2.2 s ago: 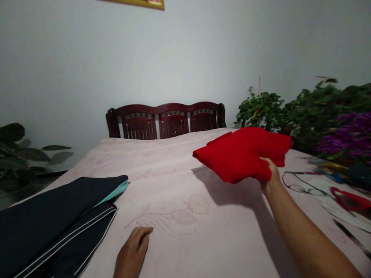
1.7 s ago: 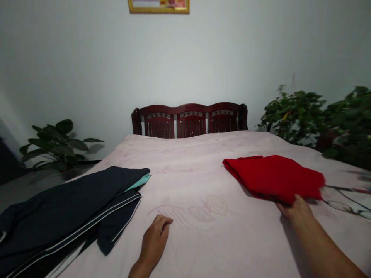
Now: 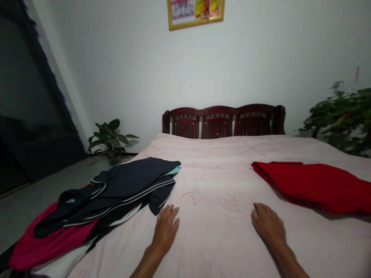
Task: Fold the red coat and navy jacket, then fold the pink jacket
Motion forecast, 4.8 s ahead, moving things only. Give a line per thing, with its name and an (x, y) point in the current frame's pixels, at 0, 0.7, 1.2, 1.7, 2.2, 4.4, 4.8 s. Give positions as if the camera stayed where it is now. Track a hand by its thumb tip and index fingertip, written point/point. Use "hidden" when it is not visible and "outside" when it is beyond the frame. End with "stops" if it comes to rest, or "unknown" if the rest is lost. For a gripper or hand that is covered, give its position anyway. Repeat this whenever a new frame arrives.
navy jacket with teal panels: (123, 189) (125, 188) (169, 181) (193, 219) (195, 226) (207, 200) (205, 199)
left hand: (174, 218)/(178, 208) (101, 183)/(97, 185) (203, 200)/(209, 194) (181, 225)/(187, 211) (157, 212)/(152, 200) (154, 188)/(164, 183) (165, 180)/(169, 177)
right hand: (256, 210)/(255, 204) (256, 210)/(253, 204) (257, 209)/(253, 204) (220, 220)/(217, 192) (219, 183)/(218, 186) (262, 184)/(261, 175) (231, 188)/(223, 186)

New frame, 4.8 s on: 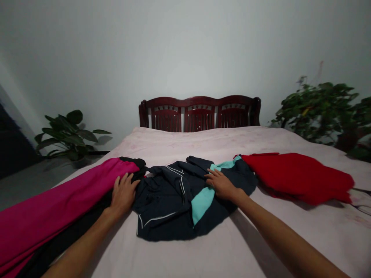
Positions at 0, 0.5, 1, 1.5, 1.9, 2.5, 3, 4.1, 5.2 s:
navy jacket with teal panels: (188, 198) (199, 200) (207, 207) (211, 212) (213, 210) (211, 213) (199, 205) (198, 202) (199, 214)
left hand: (136, 188)/(142, 182) (158, 232)/(164, 226) (144, 253)/(150, 240) (182, 228)/(200, 219) (172, 263)/(198, 252) (148, 273)/(163, 253) (160, 173)/(158, 171) (156, 174)/(154, 176) (161, 212)/(163, 197)
right hand: (215, 189)/(207, 186) (275, 226)/(265, 226) (320, 252)/(296, 244) (214, 201)/(209, 190) (190, 208)/(186, 187) (298, 200)/(306, 189) (208, 171)/(210, 170) (205, 147)/(207, 144) (220, 209)/(217, 193)

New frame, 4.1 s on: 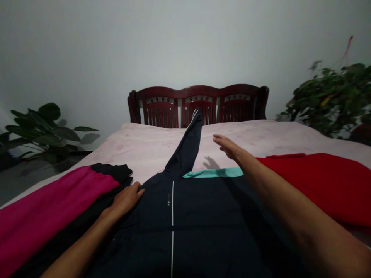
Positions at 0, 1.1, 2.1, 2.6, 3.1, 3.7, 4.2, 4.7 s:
navy jacket with teal panels: (203, 228) (206, 253) (211, 251) (210, 248) (210, 248) (210, 248) (210, 248) (208, 251)
left hand: (144, 188)/(141, 190) (148, 257)/(152, 226) outside/(111, 254) outside/(110, 254) outside/(110, 255) outside/(109, 256) outside/(105, 265) outside
right hand: (211, 148)/(213, 144) (242, 251)/(232, 219) (302, 270)/(292, 242) (302, 265)/(292, 243) (302, 264)/(292, 244) (303, 265)/(292, 244) outside/(296, 250) outside

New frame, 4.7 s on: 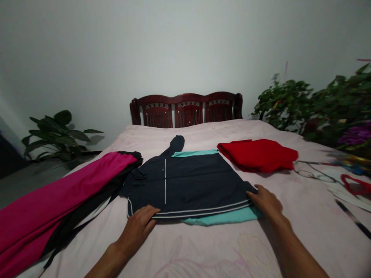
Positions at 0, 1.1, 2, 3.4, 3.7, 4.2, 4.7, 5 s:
navy jacket with teal panels: (188, 185) (190, 183) (185, 180) stops
left hand: (156, 218)/(161, 212) (165, 178)/(167, 180) (149, 197)/(139, 186) (176, 218)/(180, 200) (171, 218)/(174, 207) (168, 209)/(169, 196) (158, 201)/(164, 199) (159, 214)/(163, 210)
right hand: (249, 190)/(254, 187) (248, 225)/(241, 193) (216, 181)/(214, 177) (221, 159)/(223, 158) (233, 176)/(235, 176) (226, 174)/(226, 173) (227, 175)/(229, 175) (219, 172)/(219, 168)

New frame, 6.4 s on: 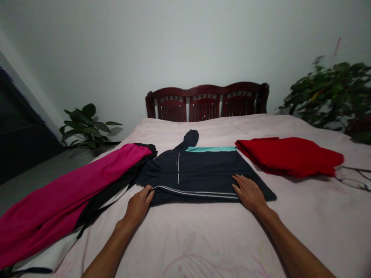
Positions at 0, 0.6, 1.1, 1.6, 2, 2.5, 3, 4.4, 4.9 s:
navy jacket with teal panels: (201, 176) (199, 174) (201, 175) (201, 177) (200, 180) (200, 180) (197, 179) (193, 181) (194, 181)
left hand: (153, 192)/(153, 194) (150, 198)/(155, 193) (151, 195)/(152, 193) (150, 199)/(151, 193) (163, 201)/(167, 187) (176, 209)/(179, 193) (173, 161)/(170, 153) (166, 170)/(165, 174) (166, 170)/(163, 176)
right hand: (233, 184)/(233, 177) (240, 183)/(238, 177) (241, 185)/(240, 178) (225, 196)/(218, 190) (216, 197)/(209, 187) (238, 192)/(233, 181) (216, 155)/(212, 150) (202, 153)/(201, 152) (196, 143)/(195, 141)

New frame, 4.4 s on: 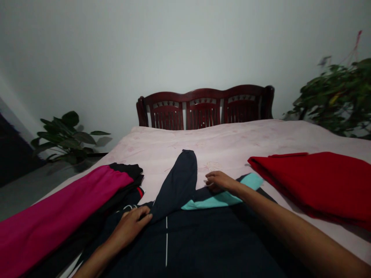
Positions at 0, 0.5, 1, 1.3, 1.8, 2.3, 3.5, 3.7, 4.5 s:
navy jacket with teal panels: (194, 236) (196, 240) (200, 249) (203, 252) (200, 250) (198, 252) stops
left hand: (151, 214)/(149, 221) (150, 213)/(145, 224) (151, 218)/(148, 227) (173, 204)/(174, 194) (169, 207)/(173, 207) (169, 206)/(170, 208) (147, 217)/(144, 224) (127, 206)/(133, 208) (141, 198)/(143, 197)
right hand: (206, 181)/(203, 179) (196, 168)/(194, 163) (220, 174)/(220, 163) (220, 167)/(222, 148) (225, 198)/(222, 200) (203, 266)/(192, 240) (261, 184)/(260, 181) unknown

